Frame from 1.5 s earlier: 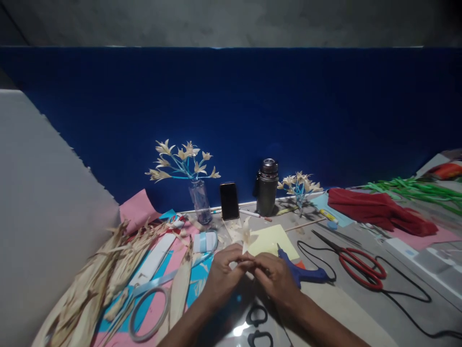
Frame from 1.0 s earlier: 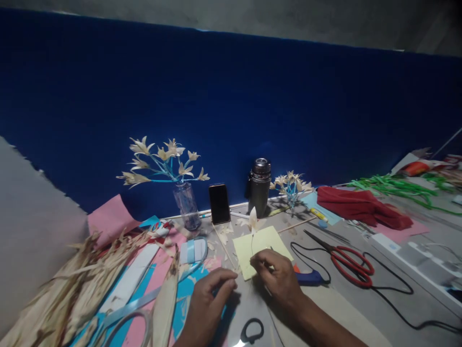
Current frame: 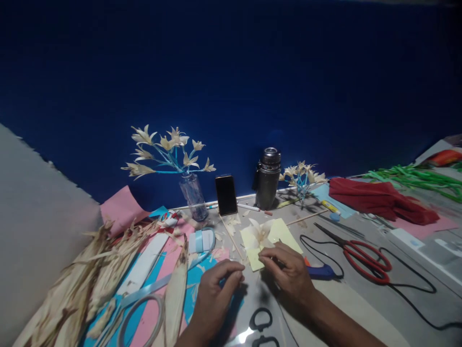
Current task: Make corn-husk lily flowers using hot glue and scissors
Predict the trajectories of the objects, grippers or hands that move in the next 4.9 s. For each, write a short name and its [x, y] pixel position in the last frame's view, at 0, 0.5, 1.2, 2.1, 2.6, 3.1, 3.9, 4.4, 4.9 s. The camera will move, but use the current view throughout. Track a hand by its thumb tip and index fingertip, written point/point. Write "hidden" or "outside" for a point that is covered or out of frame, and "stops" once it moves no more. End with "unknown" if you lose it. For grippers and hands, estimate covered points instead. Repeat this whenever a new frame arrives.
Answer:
corn-husk lily on a thin stem: [260, 233] [263, 230] [271, 217] [258, 200] [293, 178] [303, 173] [302, 173] [301, 175] hidden
left hand: [239, 271]/[244, 274] [241, 273]/[245, 276] [207, 283]/[212, 282] [222, 319]/[218, 314] [229, 272]/[226, 271] [228, 271]/[225, 273] unknown
right hand: [265, 255]/[262, 263] [264, 257]/[261, 262] [266, 258]/[264, 264] [262, 260]/[262, 263] [289, 235]/[286, 236] [296, 210]/[297, 215] [293, 212]/[292, 215] [296, 211]/[294, 215] [305, 236]/[304, 243]

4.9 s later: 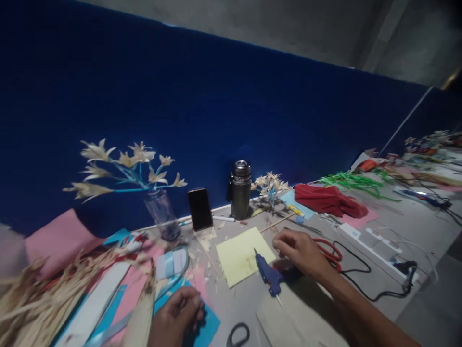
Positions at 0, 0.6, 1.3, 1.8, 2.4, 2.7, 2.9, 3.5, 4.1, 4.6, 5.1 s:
left hand: [202, 292]/[196, 303] [223, 346]/outside outside [185, 305]/[185, 313] [205, 238]/[204, 237] [193, 241]/[194, 242] [187, 279]/[188, 283] [166, 334]/[173, 312] [177, 325]/[169, 346] [194, 317]/[186, 337] [201, 321]/[201, 333]
right hand: [276, 241]/[275, 248] outside [259, 308]/[257, 309] [263, 316]/[264, 317] [264, 327]/[263, 333] [264, 326]/[264, 330] [265, 327]/[264, 331] [264, 330]/[265, 329] [263, 329]/[265, 333] [233, 339]/outside [203, 337]/[213, 340]

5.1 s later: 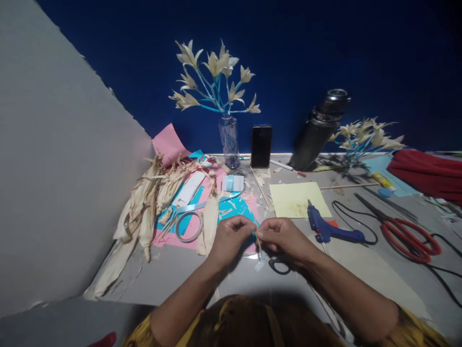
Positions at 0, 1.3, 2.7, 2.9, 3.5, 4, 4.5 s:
thin tan corn-husk sliver: [258, 241] [259, 231] [238, 218] stops
pale corn-husk strip: hidden hidden hidden [197, 162] [265, 229] [266, 235] [271, 226]
left hand: [255, 223]/[253, 230] [258, 238]/[257, 250] unknown
right hand: [256, 232]/[262, 238] [259, 229]/[259, 232] [260, 226]/[261, 232] [261, 224]/[261, 231] [266, 222]/[266, 226] [267, 225]/[268, 229] [272, 215]/[275, 222]

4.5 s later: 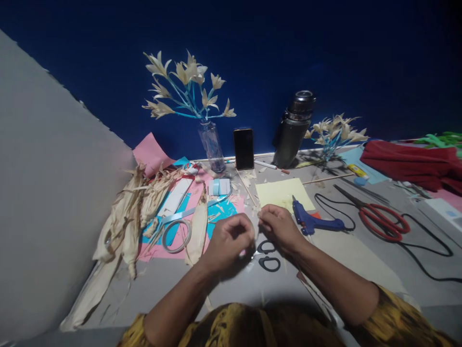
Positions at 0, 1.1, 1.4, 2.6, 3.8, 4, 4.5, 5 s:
pale corn-husk strip: [256, 226] [253, 227] [254, 226] [258, 240] [254, 237] [255, 239] [254, 226] [257, 232]
left hand: [254, 237]/[248, 241] [258, 230]/[256, 236] [258, 235]/[259, 242] [256, 246]/[261, 255] [257, 246]/[260, 256] [258, 247]/[261, 257] [258, 238]/[258, 248] [262, 245]/[262, 251]
right hand: [257, 214]/[261, 221] [254, 221]/[248, 222] [253, 224]/[254, 226] [262, 231]/[262, 234] [257, 230]/[246, 234] [252, 228]/[255, 238] [255, 221]/[254, 229] [253, 223]/[267, 233]

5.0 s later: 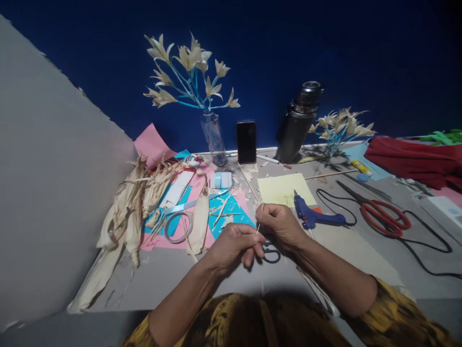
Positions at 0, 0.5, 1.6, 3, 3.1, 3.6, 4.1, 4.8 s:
pale corn-husk strip: [259, 225] [262, 223] [245, 214] [251, 214] [250, 216] [251, 218] stops
left hand: [264, 237]/[263, 243] [270, 239]/[261, 245] [243, 203]/[238, 205] [248, 214]/[250, 219] [247, 214]/[249, 218] [251, 215]/[250, 214] [251, 216]/[250, 221] [254, 218]/[251, 223]
right hand: [255, 215]/[268, 226] [257, 212]/[268, 223] [250, 219]/[251, 220] [254, 214]/[254, 221] [253, 217]/[253, 223] stops

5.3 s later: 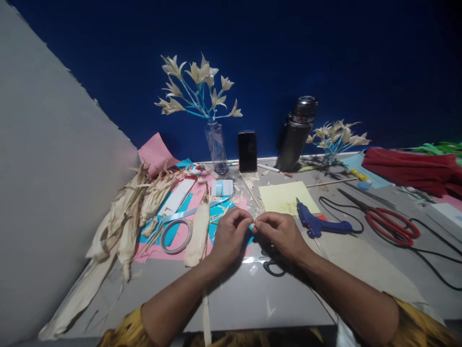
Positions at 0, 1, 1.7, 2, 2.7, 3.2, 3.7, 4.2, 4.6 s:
left hand: [252, 219]/[252, 226] [249, 225]/[251, 234] [252, 219]/[251, 223] [254, 224]/[258, 227] [251, 216]/[248, 219] [249, 212]/[248, 217] [246, 210]/[245, 215] [250, 216]/[251, 213] [255, 225]/[253, 228]

